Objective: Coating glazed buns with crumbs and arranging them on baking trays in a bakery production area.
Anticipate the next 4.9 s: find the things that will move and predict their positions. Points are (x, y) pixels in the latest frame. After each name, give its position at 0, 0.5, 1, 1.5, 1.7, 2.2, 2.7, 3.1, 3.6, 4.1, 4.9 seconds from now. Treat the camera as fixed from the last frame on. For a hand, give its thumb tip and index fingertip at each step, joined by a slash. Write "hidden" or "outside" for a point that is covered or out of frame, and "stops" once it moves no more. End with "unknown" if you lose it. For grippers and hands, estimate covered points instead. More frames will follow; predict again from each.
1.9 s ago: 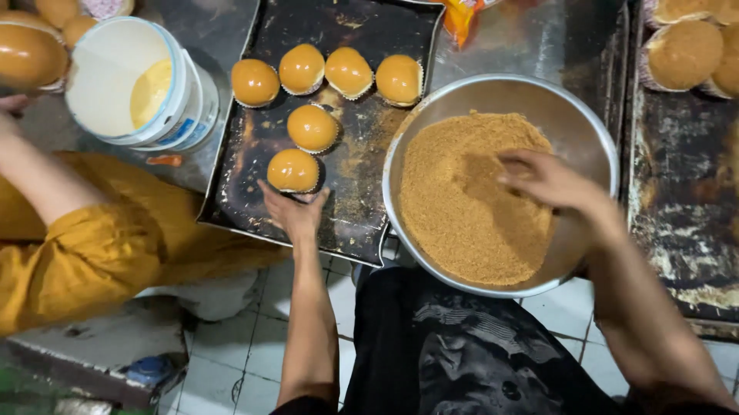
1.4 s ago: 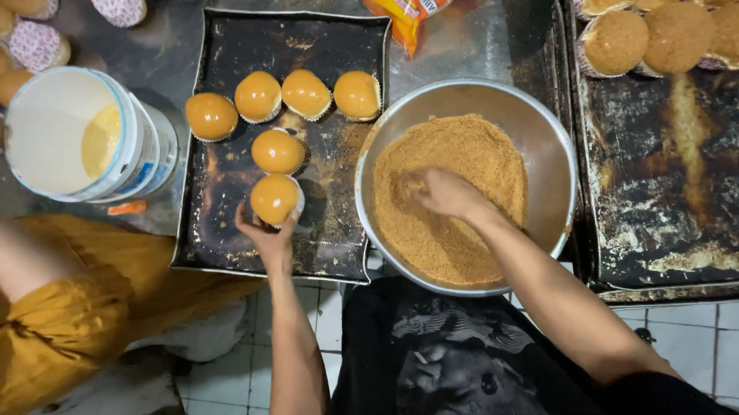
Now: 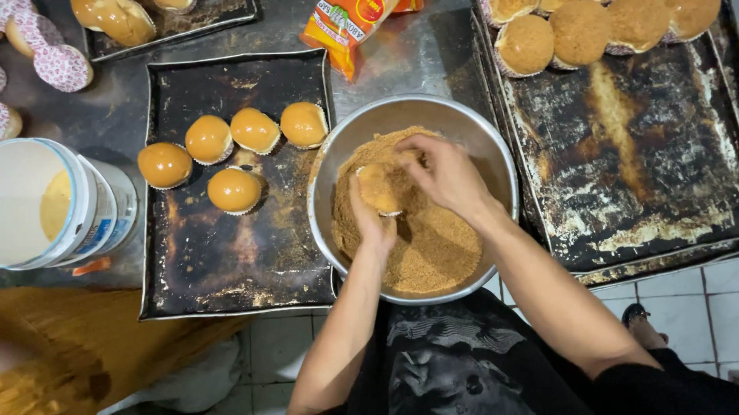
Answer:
round bun in paper liner: (380, 188) (372, 182) (375, 186) (385, 192) (395, 196) (371, 183) (380, 183) (373, 183) (408, 193) (555, 117) (539, 97)
left hand: (352, 178)/(370, 169) (334, 178)/(358, 170) (342, 171)/(372, 173) (357, 170)/(380, 170) (372, 173)/(393, 174) (341, 176)/(367, 170) (353, 176)/(376, 171) (339, 172)/(355, 167) (374, 178)/(402, 175) (387, 200)/(386, 180) (245, 261)/(189, 274)
right hand: (411, 179)/(401, 166) (427, 236)/(413, 231) (439, 169)/(425, 157) (446, 216)/(437, 199) (437, 180)/(428, 166) (418, 243)/(432, 233) (421, 190)/(407, 184) (449, 188)/(441, 161) (413, 235)/(430, 151) (540, 151)/(601, 98) (523, 147)/(543, 107)

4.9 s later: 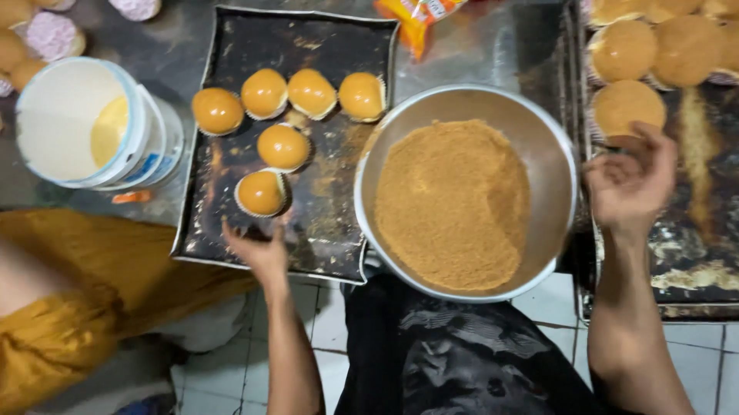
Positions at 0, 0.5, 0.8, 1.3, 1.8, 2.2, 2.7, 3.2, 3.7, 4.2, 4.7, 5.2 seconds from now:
round bun in paper liner: (262, 193) (261, 188) (271, 203) (338, 187) (363, 184) (373, 191) (436, 191) (433, 187) (420, 178) (442, 195) (422, 182) (438, 186)
left hand: (279, 218)/(225, 220) (284, 193)/(225, 191) (283, 215)/(238, 207) (334, 226)/(304, 164) (336, 208)/(346, 174) (329, 186)/(354, 165) (412, 159)/(434, 166) (409, 163)/(430, 167) (392, 156)/(414, 156) (419, 162)/(442, 167) (404, 160)/(425, 160) (428, 160)/(419, 159)
right hand: (598, 163)/(634, 125) (411, 165)/(429, 128) (399, 243)/(391, 222) (410, 267)/(403, 237) (464, 246)/(485, 220) (450, 279)/(451, 251) (474, 217)/(463, 207) (482, 181)/(475, 163) (476, 242)/(460, 224) (484, 174)/(471, 159) (467, 264)/(467, 260) (515, 199)/(503, 184)

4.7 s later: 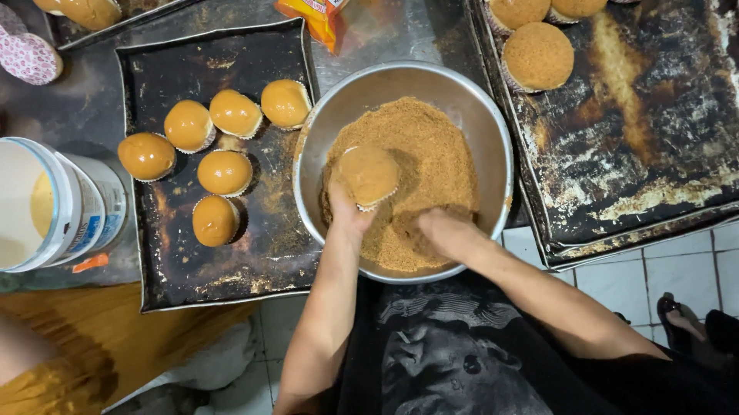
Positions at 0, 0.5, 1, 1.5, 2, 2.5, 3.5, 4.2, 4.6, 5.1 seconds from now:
round bun in paper liner: (366, 176) (380, 176) (379, 183) (381, 172) (504, 128) (597, 47) stops
round bun in paper liner: (216, 220) (216, 220) (216, 220) (216, 220) (216, 220) (216, 220) (219, 214) (245, 211) (325, 177) (382, 176)
left hand: (342, 160)/(364, 153) (359, 156)/(356, 154) (393, 205)/(389, 166) (356, 139)/(367, 140) (404, 166)/(380, 153) (361, 192)/(359, 172) (251, 219)/(202, 236) (218, 235)/(228, 200) (287, 176)/(306, 157) (350, 153)/(381, 145)
right hand: (427, 246)/(428, 241) (451, 172)/(434, 160) (457, 218)/(445, 207) (414, 222)/(429, 141) (473, 160)/(524, 119) (586, 87)/(668, 31) (360, 170)/(359, 133) (355, 252)/(346, 207) (411, 248)/(403, 231) (388, 158)/(369, 148)

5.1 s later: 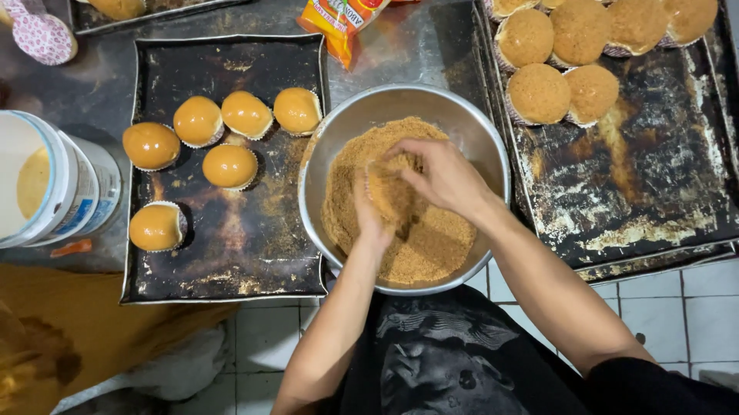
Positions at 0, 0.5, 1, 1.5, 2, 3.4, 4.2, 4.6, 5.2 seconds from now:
round bun in paper liner: (387, 190) (369, 181) (392, 190) (375, 177) (392, 177) (421, 175) (663, 72) (640, 72) (640, 72)
left hand: (359, 165)/(388, 160) (339, 167)/(361, 162) (368, 166)/(391, 162) (350, 164)/(366, 161) (362, 169)/(387, 165) (383, 163)/(392, 158) (259, 199)/(264, 190) (307, 228)/(251, 206) (305, 216)/(242, 200)
right hand: (400, 172)/(383, 160) (417, 258)/(426, 242) (413, 177)/(402, 162) (411, 198)/(407, 181) (405, 214)/(396, 203) (415, 206)/(456, 152) (625, 103)/(690, 70) (617, 106)/(614, 89) (342, 235)/(342, 209)

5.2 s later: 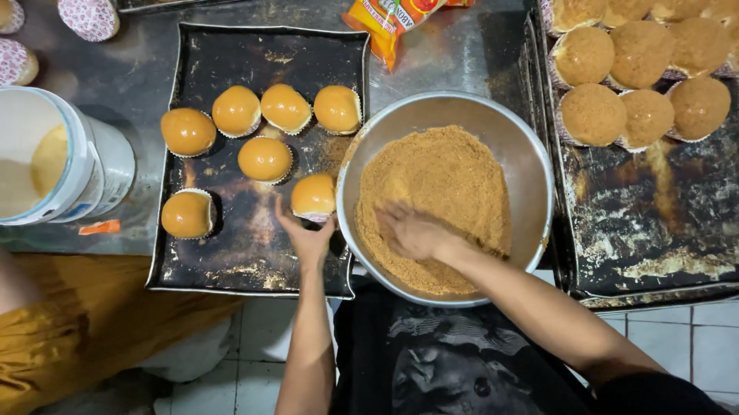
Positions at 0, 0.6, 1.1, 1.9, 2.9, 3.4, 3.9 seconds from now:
round bun in paper liner: (314, 197) (330, 189) (385, 192) (396, 181) (393, 187) (406, 193) (399, 190)
left hand: (335, 219)/(274, 197) (305, 210)/(313, 177) (352, 180)/(368, 173) (368, 174)/(389, 167) (367, 179)/(391, 173) (390, 179)/(412, 176) (372, 178)/(397, 172)
right hand: (377, 243)/(375, 215) (390, 260)/(390, 234) (460, 235)/(454, 223) (454, 269)/(458, 266) (459, 261)/(463, 261) (460, 183)/(450, 165) (461, 247)/(447, 239)

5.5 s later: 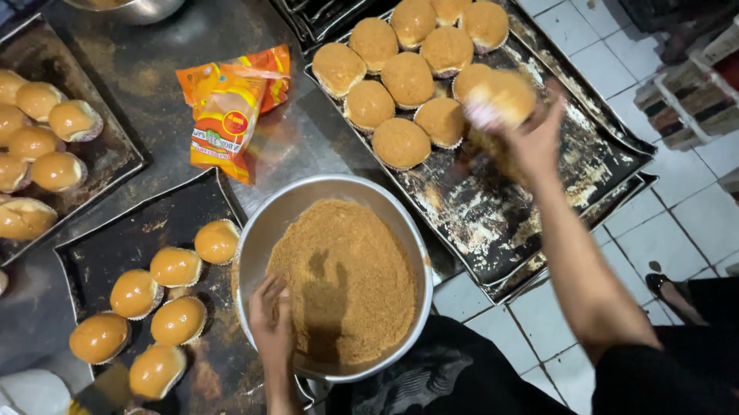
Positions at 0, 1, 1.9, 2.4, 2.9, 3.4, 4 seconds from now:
round bun in paper liner: (501, 101) hidden (491, 66) stops
round bun in paper liner: (157, 370) (157, 370) (196, 346) (259, 298) (296, 262) (306, 258) (324, 256)
left hand: (287, 290)/(276, 272) (205, 390)/(183, 413) (173, 375)/(135, 409) (182, 362)/(199, 317) (237, 294)/(255, 265) (244, 294)/(265, 270) (277, 283)/(298, 265)
right hand: (487, 125)/(546, 80) (374, 166)/(368, 140) (307, 281)/(301, 262) (336, 341)/(311, 319) (286, 277)/(275, 265) (297, 287)/(289, 267) (287, 297)/(271, 296)

